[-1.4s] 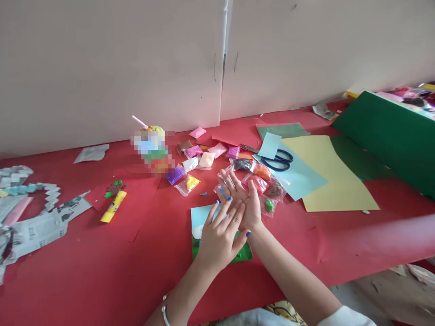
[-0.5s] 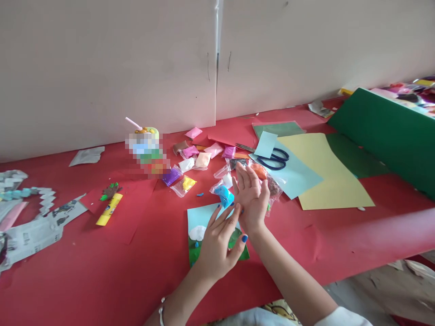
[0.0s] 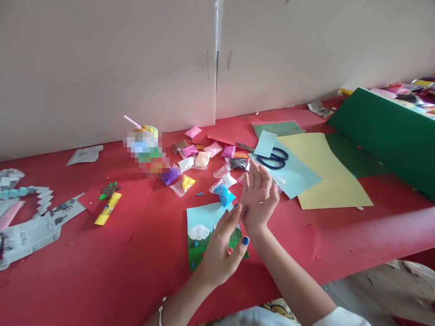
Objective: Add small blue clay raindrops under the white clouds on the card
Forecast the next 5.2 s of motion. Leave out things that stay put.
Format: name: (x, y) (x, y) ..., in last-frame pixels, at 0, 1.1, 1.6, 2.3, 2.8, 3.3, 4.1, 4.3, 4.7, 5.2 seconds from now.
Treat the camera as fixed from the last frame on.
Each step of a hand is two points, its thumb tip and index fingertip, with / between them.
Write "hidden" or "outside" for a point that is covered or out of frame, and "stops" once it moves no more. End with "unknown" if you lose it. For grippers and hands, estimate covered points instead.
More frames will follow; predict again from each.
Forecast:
small blue clay raindrop: (246, 210) hidden (219, 206) (216, 206) (216, 209) stops
left hand: (247, 237)/(243, 204) (234, 222)/(240, 222) (212, 211)/(217, 207) (211, 208)/(215, 204) (212, 209)/(215, 209) (213, 210)/(216, 211) (214, 212)/(218, 211) (212, 211)/(217, 206) (212, 211)/(216, 210) (212, 210)/(217, 205)
right hand: (272, 183)/(258, 162) (254, 182)/(236, 176) (218, 194)/(219, 198) (216, 209)/(216, 209) (215, 213)/(216, 212) (216, 213)/(218, 213) (216, 214)/(218, 215) (216, 213)/(220, 215) (216, 212)/(219, 214) (217, 212)/(218, 212)

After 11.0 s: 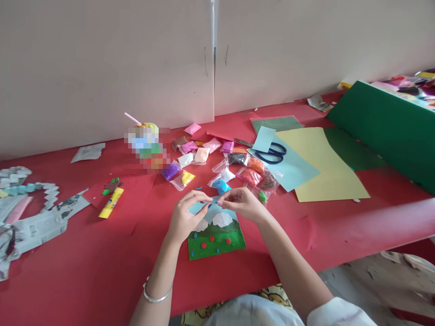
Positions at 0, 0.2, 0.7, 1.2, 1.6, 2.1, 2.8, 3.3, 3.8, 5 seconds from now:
small blue clay raindrop: (215, 201) (215, 200) (216, 200) (216, 211) (221, 226) (221, 232) stops
left hand: (208, 203)/(212, 202) (209, 201)/(212, 200) (213, 201)/(213, 201) (215, 211)/(216, 211) (219, 224)/(223, 225) (218, 229)/(221, 230) (213, 216)/(218, 215) (212, 233)/(218, 227) (214, 235)/(220, 229) (213, 237)/(221, 227)
right hand: (216, 204)/(217, 205) (216, 202)/(216, 203) (214, 202)/(215, 203) (223, 188)/(219, 196) (224, 188)/(218, 195) (223, 188)/(218, 196) (223, 189)/(217, 196) (237, 207)/(224, 208) (236, 233)/(225, 228) (236, 234)/(226, 230)

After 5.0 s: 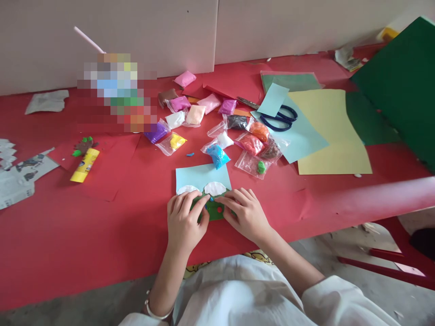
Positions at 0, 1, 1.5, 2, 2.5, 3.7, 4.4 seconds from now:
small blue clay raindrop: (190, 154) (190, 154) (190, 154) (199, 154) (209, 154) hidden hidden
left hand: (201, 206)/(210, 196) (205, 208)/(213, 199) (206, 208)/(212, 200) (188, 197)/(196, 189) (203, 153)/(208, 150) (253, 197)/(260, 168) (263, 211)/(255, 165)
right hand: (226, 204)/(216, 199) (224, 206)/(214, 201) (222, 190)/(213, 190) (188, 151)/(187, 155) (211, 150)/(209, 154) (274, 129)/(248, 109) (277, 130)/(255, 108)

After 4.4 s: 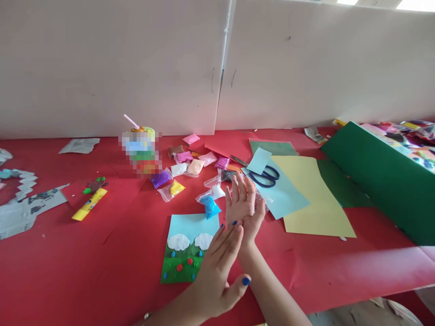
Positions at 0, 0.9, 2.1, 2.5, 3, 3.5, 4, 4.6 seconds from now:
small blue clay raindrop: hidden (233, 236) (206, 217) (206, 218) (207, 218) (207, 220) (230, 230) (238, 225)
left hand: (248, 275)/(241, 227) (233, 243)/(230, 221) (202, 217)/(203, 214) (202, 218)/(204, 219) (203, 221)/(208, 216) (204, 221)/(209, 214) (222, 229)/(230, 229) (240, 250)/(239, 223)
right hand: (260, 196)/(243, 176) (261, 210)/(243, 184) (209, 216)/(207, 220) (206, 219)/(206, 223) (207, 221)/(207, 224) (207, 220)/(205, 222) (248, 194)/(217, 181) (265, 204)/(244, 182)

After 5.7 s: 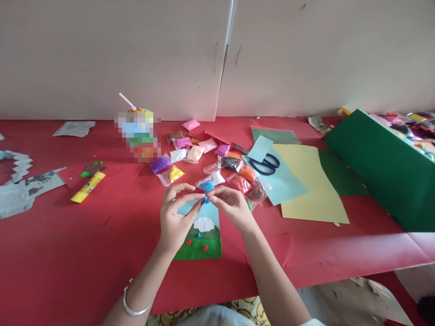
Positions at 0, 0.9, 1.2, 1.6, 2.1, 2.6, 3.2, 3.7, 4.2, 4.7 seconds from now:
small blue clay raindrop: (206, 198) (208, 201) (218, 217) (214, 231) (209, 235) stops
plastic bag of blue clay: (206, 186) (206, 186) (206, 186) (206, 186) (206, 186) (206, 186) (206, 186) (206, 186) (199, 196) (194, 206)
left hand: (201, 199)/(204, 195) (203, 202)/(207, 195) (190, 193)/(189, 184) (193, 195)/(195, 188) (191, 196)/(194, 188) (189, 197)/(196, 193) (204, 235)/(214, 233) (199, 223)/(207, 220) (177, 203)/(182, 194) (179, 204)/(181, 202)
right hand: (210, 198)/(208, 197) (209, 202)/(209, 202) (217, 215)/(218, 216) (217, 231)/(217, 233) (220, 242)/(216, 227) (218, 252)/(218, 230) (216, 252)/(216, 234) (220, 233)/(221, 217) (203, 203)/(201, 191) (200, 210)/(192, 201)

